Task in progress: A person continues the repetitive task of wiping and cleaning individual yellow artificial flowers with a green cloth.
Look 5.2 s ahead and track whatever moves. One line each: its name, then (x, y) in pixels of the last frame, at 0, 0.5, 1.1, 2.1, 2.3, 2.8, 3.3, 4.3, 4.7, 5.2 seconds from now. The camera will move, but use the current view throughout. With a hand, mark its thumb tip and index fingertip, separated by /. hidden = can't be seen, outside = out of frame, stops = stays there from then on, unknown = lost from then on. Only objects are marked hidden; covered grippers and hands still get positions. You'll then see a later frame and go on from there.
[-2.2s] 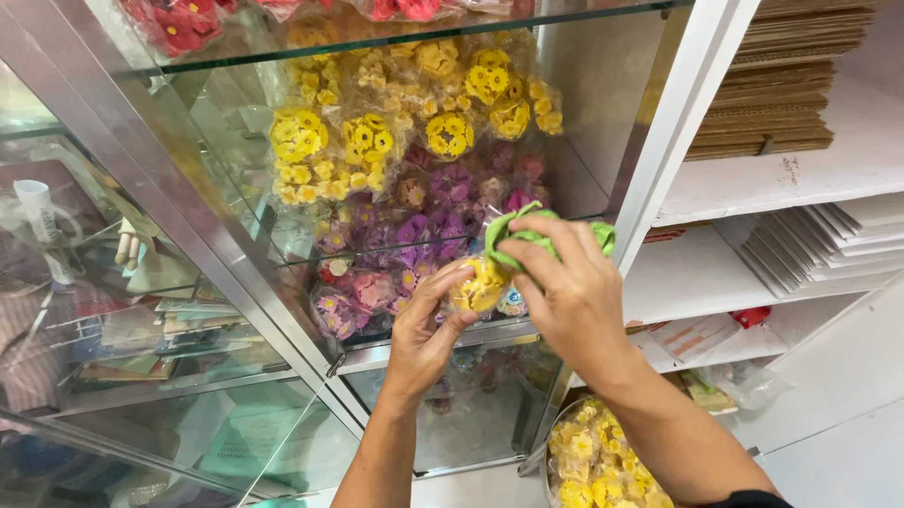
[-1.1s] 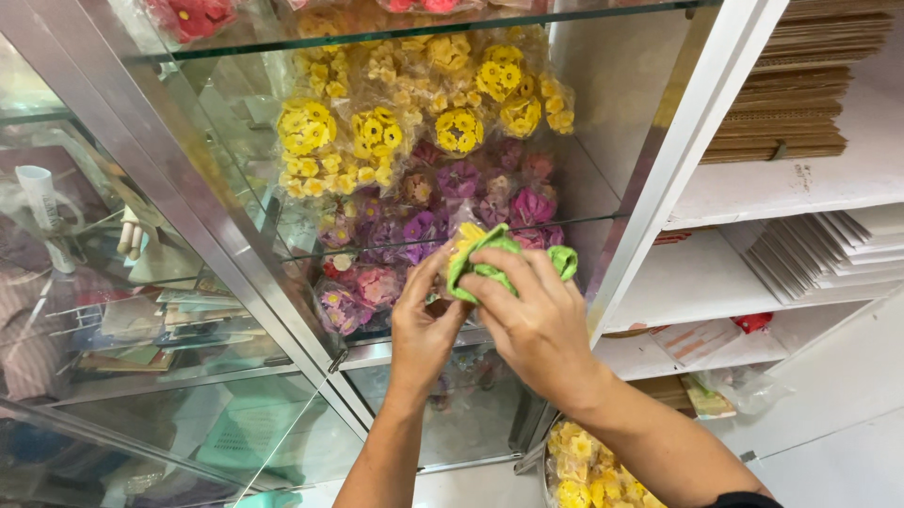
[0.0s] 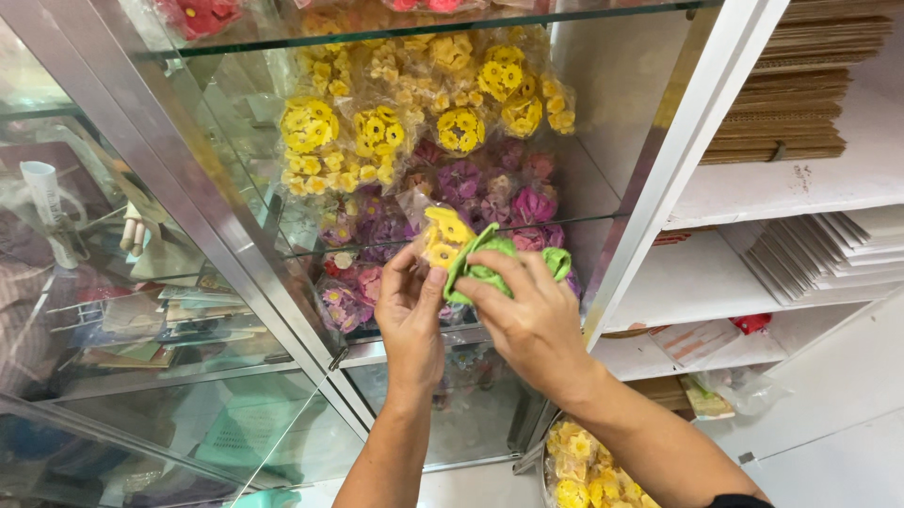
green cloth: (497, 265) (494, 272) (508, 252) (520, 243) (534, 235) (528, 250) (508, 275) (532, 294) (538, 297) (533, 267)
bright yellow artificial flowers in clear wrap: (444, 237) (433, 236) (445, 243) (476, 279) (483, 281) (472, 275) (453, 253) (489, 272) (480, 267) (478, 256)
left hand: (437, 267)/(417, 242) (408, 263)/(399, 249) (420, 272)/(414, 262) (459, 288)/(460, 273) (461, 292)/(460, 277) (451, 288)/(447, 273) (427, 275)/(424, 258) (487, 281)/(472, 246) (457, 275)/(442, 259) (472, 279)/(465, 244)
right hand: (474, 294)/(455, 286) (478, 299)/(462, 292) (493, 277)/(478, 272) (500, 267)/(485, 258) (509, 241)/(503, 232) (506, 269)/(498, 260) (480, 302)/(476, 289) (521, 263)/(512, 254) (527, 280)/(518, 266) (511, 293)/(505, 265)

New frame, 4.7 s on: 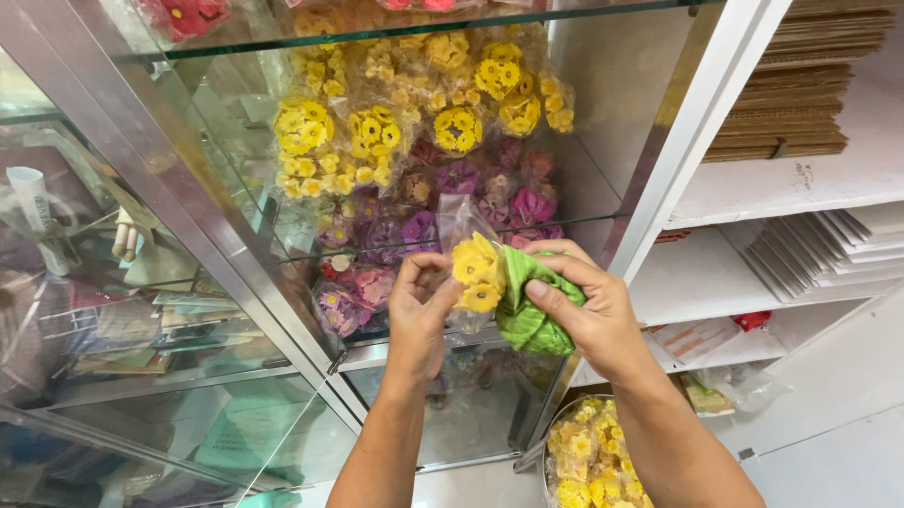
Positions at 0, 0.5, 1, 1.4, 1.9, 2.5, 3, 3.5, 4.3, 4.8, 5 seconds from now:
green cloth: (537, 302) (531, 273) (522, 257) (532, 230) (521, 211) (471, 104) (417, 71) (434, 85) (447, 105) (577, 237) (665, 333)
bright yellow artificial flowers in clear wrap: (477, 272) (476, 260) (480, 259) (484, 259) (475, 230) (426, 125) (370, 78) (352, 82) (349, 94) stops
left hand: (455, 279)/(439, 262) (470, 284)/(462, 248) (481, 284)/(467, 258) (483, 262)/(468, 250) (474, 235)/(456, 221) (422, 140)/(403, 107) (349, 64)/(353, 47) (366, 109)/(363, 108) (372, 160)/(381, 103) (515, 216)/(543, 184) (608, 289)/(640, 274)
right hand: (526, 285)/(517, 271) (510, 299)/(504, 271) (493, 283)/(482, 272) (499, 252)/(492, 247) (493, 237)/(486, 232) (449, 116)/(449, 104) (395, 80)/(397, 58) (396, 118)/(380, 107) (427, 114)/(417, 95) (557, 231)/(547, 211) (649, 318)/(641, 300)

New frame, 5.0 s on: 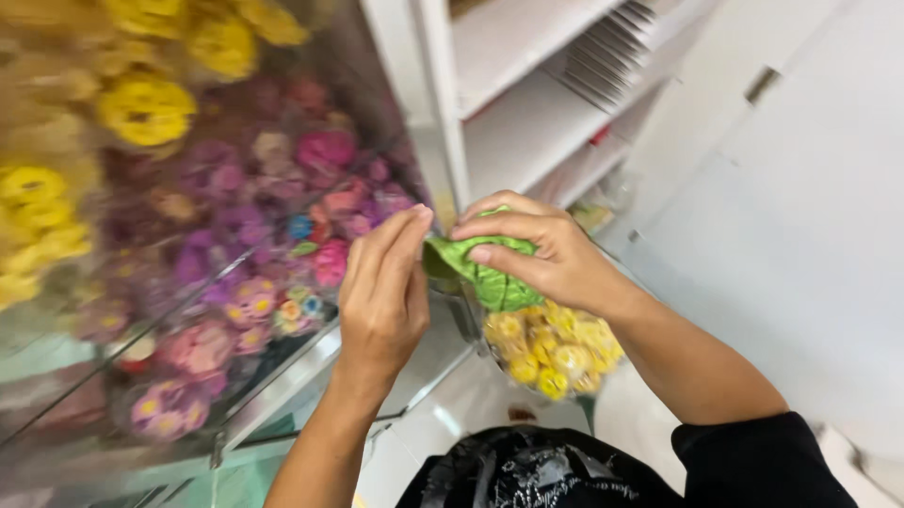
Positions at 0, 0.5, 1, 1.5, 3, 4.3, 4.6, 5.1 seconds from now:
green cloth: (492, 262) (630, 317) (645, 360) (644, 381) (453, 269) (264, 362) (263, 339) (254, 359)
pale yellow artificial flowers in clear wrap: hidden hidden hidden hidden (415, 299) (223, 385) (251, 383) (248, 386)
left hand: (411, 248)/(432, 218) (540, 288)/(551, 265) (587, 342)/(594, 322) (611, 332)/(617, 328) (450, 308)/(412, 277) (283, 402)/(174, 385) (306, 402)/(208, 383) (305, 396)/(210, 380)
right hand: (470, 254)/(452, 238) (649, 293)/(641, 288) (643, 349)/(650, 338) (654, 371)/(649, 361) (466, 289)/(433, 283) (281, 387)/(249, 391) (265, 363)/(245, 361) (262, 384)/(248, 379)

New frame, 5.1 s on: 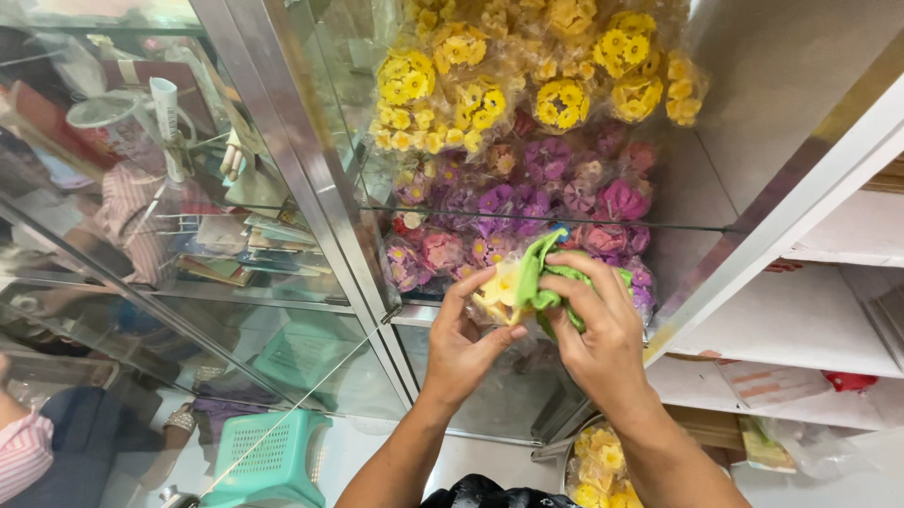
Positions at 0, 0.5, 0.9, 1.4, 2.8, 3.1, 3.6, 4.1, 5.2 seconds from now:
green cloth: (554, 277) (545, 290) (552, 272) (554, 264) (559, 273) (546, 285) (541, 280) (549, 268) (543, 292)
pale yellow artificial flowers in clear wrap: (500, 292) (494, 278) (492, 286) (494, 290) (497, 296) (490, 293) (480, 288) (488, 297) (486, 289)
left hand: (523, 329)/(485, 269) (510, 321)/(481, 262) (508, 326)/(469, 263) (508, 332)/(470, 272) (512, 336)/(476, 275) (506, 334)/(470, 275) (495, 328)/(458, 267) stops
right hand: (542, 294)/(539, 284) (531, 317)/(528, 299) (529, 297)/(532, 283) (537, 281)/(531, 271) (543, 293)/(531, 276) (531, 302)/(517, 289) (527, 297)/(511, 287) (536, 288)/(519, 277) (533, 313)/(514, 306)

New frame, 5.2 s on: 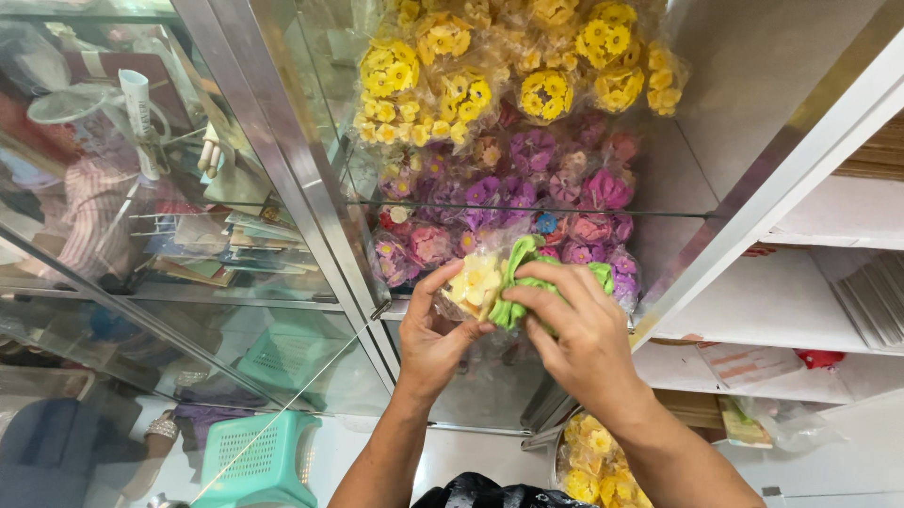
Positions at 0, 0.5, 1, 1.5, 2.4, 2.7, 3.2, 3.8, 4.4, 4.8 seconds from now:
green cloth: (534, 282) (554, 265) (554, 258) (542, 265) (534, 280) (553, 269) (567, 248) (557, 257) (560, 269) (546, 313)
pale yellow artificial flowers in clear wrap: (476, 282) (492, 293) (491, 289) (476, 279) (472, 268) (476, 272) (497, 288) (493, 288) (474, 284) (488, 289)
left hand: (491, 324)/(452, 263) (509, 335)/(472, 274) (505, 318)/(477, 267) (489, 316)/(449, 261) (482, 297)/(448, 251) (477, 299)/(444, 252) (496, 323)/(467, 262) (496, 321)/(470, 266) (469, 316)/(443, 261) (455, 296)/(449, 248)
right hand: (524, 304)/(506, 297) (535, 278)/(520, 269) (530, 280)/(517, 272) (534, 281)/(515, 270) (514, 302)/(496, 296) (545, 292)/(529, 279) (551, 270)/(534, 262) (541, 278)/(523, 270) (547, 277)/(535, 269) (536, 297)/(534, 280)

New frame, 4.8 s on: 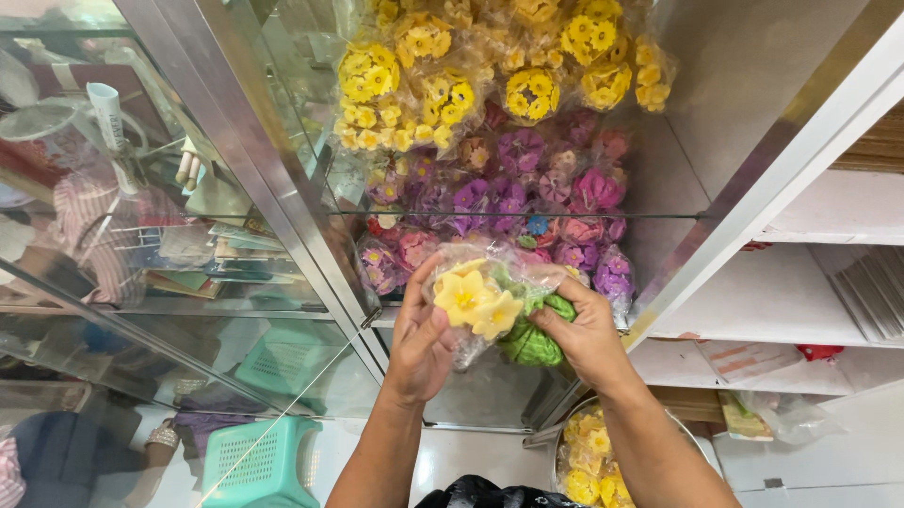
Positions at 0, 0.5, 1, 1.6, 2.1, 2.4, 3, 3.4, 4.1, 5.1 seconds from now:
green cloth: (534, 322) (541, 326) (534, 288) (553, 267) (531, 269) (518, 269) (511, 276) (530, 256) (551, 267) (550, 293)
pale yellow artificial flowers in clear wrap: (475, 298) (495, 286) (494, 269) (499, 284) (489, 279) (478, 263) (474, 264) (485, 277) (488, 281) (489, 270)
left hand: (440, 307)/(435, 256) (475, 294)/(451, 250) (497, 313)/(470, 257) (499, 313)/(482, 282) (498, 311)/(482, 283) (486, 302)/(468, 274) (476, 301)/(463, 281) (481, 306)/(467, 287) (479, 308)/(459, 289) (481, 303)/(460, 280)
right hand: (523, 305)/(521, 288) (536, 301)/(538, 287) (514, 310)/(502, 291) (535, 279)/(522, 266) (515, 292)/(497, 279) (503, 297)/(485, 286) (497, 303)/(481, 295) (515, 277)/(499, 268) (531, 283)/(515, 274) (530, 313)/(512, 302)

